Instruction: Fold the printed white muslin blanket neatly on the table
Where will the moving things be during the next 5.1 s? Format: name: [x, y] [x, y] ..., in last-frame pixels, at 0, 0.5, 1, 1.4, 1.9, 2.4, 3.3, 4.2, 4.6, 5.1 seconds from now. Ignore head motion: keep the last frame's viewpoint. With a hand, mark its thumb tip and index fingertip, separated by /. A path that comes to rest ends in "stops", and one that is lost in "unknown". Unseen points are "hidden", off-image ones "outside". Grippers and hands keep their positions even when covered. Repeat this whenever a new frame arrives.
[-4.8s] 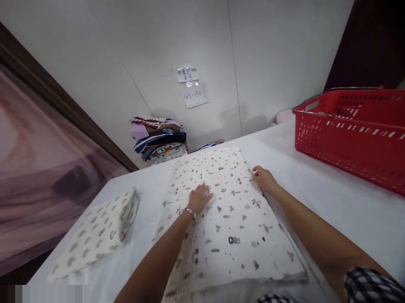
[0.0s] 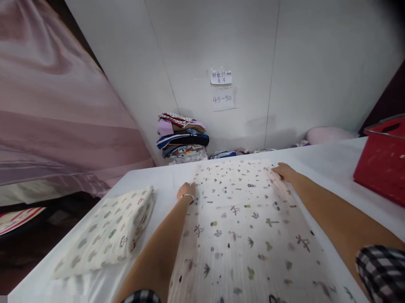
printed white muslin blanket: [244, 223] [242, 220] [241, 218] [240, 225] [239, 238] [243, 247] [237, 247] [240, 256] [240, 255] [243, 262]
left hand: [193, 183]/[190, 186] [193, 180]/[190, 183] [192, 182]/[190, 183] [189, 198]/[183, 198] [172, 265]/[167, 255] [166, 288]/[157, 264] outside outside outside outside
right hand: [269, 168]/[276, 163] [267, 161]/[271, 159] [265, 160]/[269, 155] [276, 186]/[282, 173] [335, 281]/[332, 246] outside/[344, 275] outside/[360, 282] outside outside outside

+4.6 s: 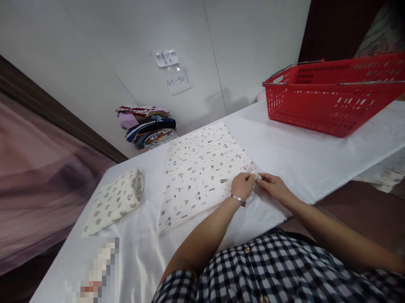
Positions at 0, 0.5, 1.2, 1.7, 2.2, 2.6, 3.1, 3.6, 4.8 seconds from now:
left hand: [253, 175]/[254, 183] [257, 176]/[255, 184] [259, 177]/[255, 181] [257, 176]/[255, 182] [258, 177]/[257, 183] [255, 175]/[252, 181] [261, 184]/[259, 183] [226, 197]/[230, 192] [231, 168]/[233, 167]
right hand: [257, 181]/[253, 178] [259, 180]/[258, 179] [260, 179]/[261, 178] [261, 178]/[262, 180] [261, 177]/[262, 180] [262, 179]/[263, 180] [262, 175]/[264, 182] [264, 179]/[268, 184] [260, 183]/[265, 186]

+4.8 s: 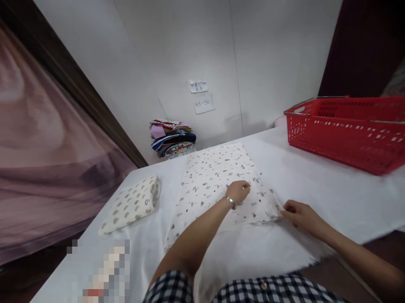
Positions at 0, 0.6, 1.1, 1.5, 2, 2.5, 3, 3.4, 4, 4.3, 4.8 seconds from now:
left hand: [249, 189]/[250, 188] [262, 173]/[254, 173] [259, 172]/[259, 170] [261, 174]/[261, 175] [258, 173]/[260, 175] [257, 175]/[260, 175] [260, 183]/[264, 184] [268, 184]/[269, 186] [266, 187]/[269, 189] [266, 186]/[268, 190] [267, 188]/[271, 192]
right hand: [281, 211]/[286, 216] [280, 216]/[282, 218] [283, 215]/[288, 221] [283, 215]/[289, 221] [283, 214]/[289, 221] [283, 215]/[289, 220] [282, 213]/[286, 218] [282, 213]/[284, 218] [283, 215]/[287, 219] [282, 214]/[285, 218] [277, 196]/[275, 200]

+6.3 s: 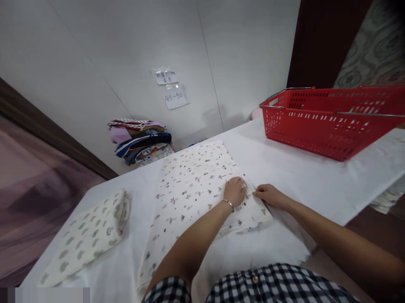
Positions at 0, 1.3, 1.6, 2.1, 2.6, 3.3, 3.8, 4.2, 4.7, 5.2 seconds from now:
left hand: [245, 189]/[246, 185] [245, 181]/[245, 186] [244, 179]/[244, 186] [245, 182]/[243, 180] [240, 176]/[241, 177] [240, 177]/[240, 181] stops
right hand: [254, 194]/[258, 198] [246, 177]/[248, 181] [247, 178]/[247, 180] [247, 178]/[248, 181] [246, 178]/[246, 180] [249, 177]/[247, 180] [246, 178]/[248, 181] [246, 178]/[245, 179] [245, 181]/[246, 181] [248, 182]/[250, 184]

